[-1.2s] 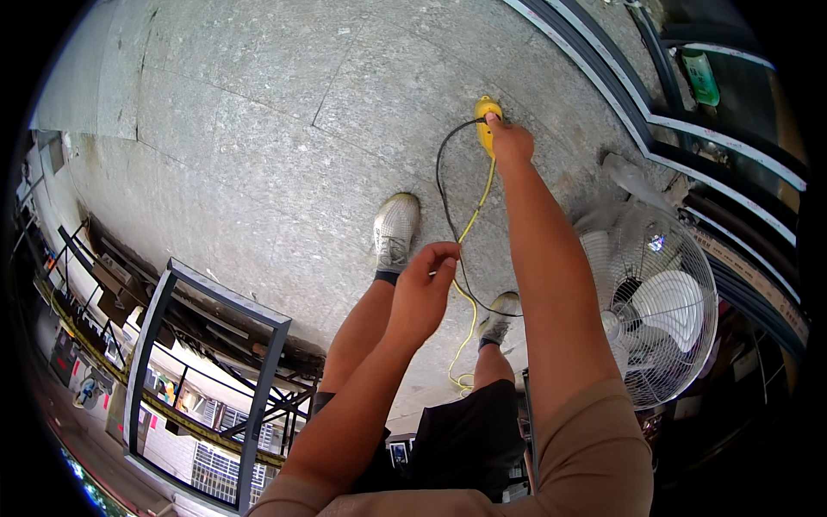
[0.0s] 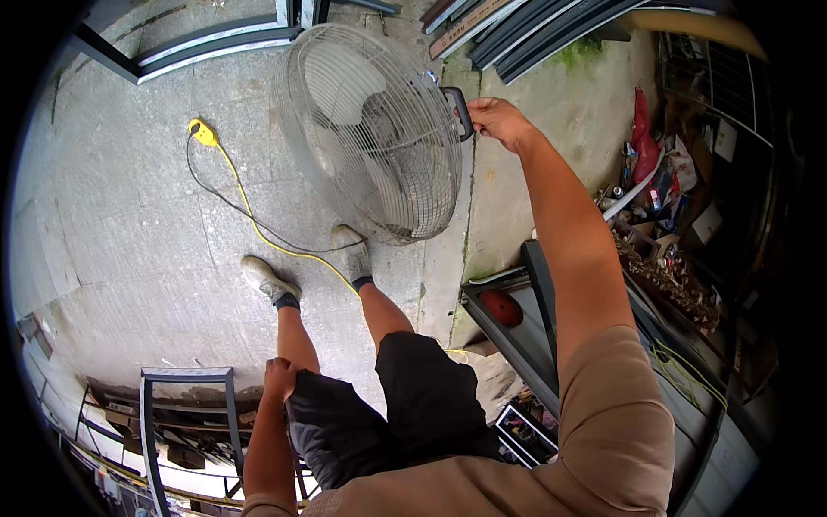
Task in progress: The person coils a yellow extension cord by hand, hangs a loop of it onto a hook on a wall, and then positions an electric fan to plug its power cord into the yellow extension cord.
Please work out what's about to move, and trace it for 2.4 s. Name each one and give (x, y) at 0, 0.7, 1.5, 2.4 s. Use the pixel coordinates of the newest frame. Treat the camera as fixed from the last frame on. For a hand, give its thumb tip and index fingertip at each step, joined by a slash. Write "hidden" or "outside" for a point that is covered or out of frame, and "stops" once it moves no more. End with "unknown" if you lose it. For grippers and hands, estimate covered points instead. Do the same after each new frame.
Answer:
left hand: (290, 364)/(285, 365) (315, 365)/(309, 367) (334, 384)/(322, 375) unknown
right hand: (460, 114)/(461, 116) (475, 88)/(470, 97) (473, 109)/(472, 106) (377, 289)/(383, 281)

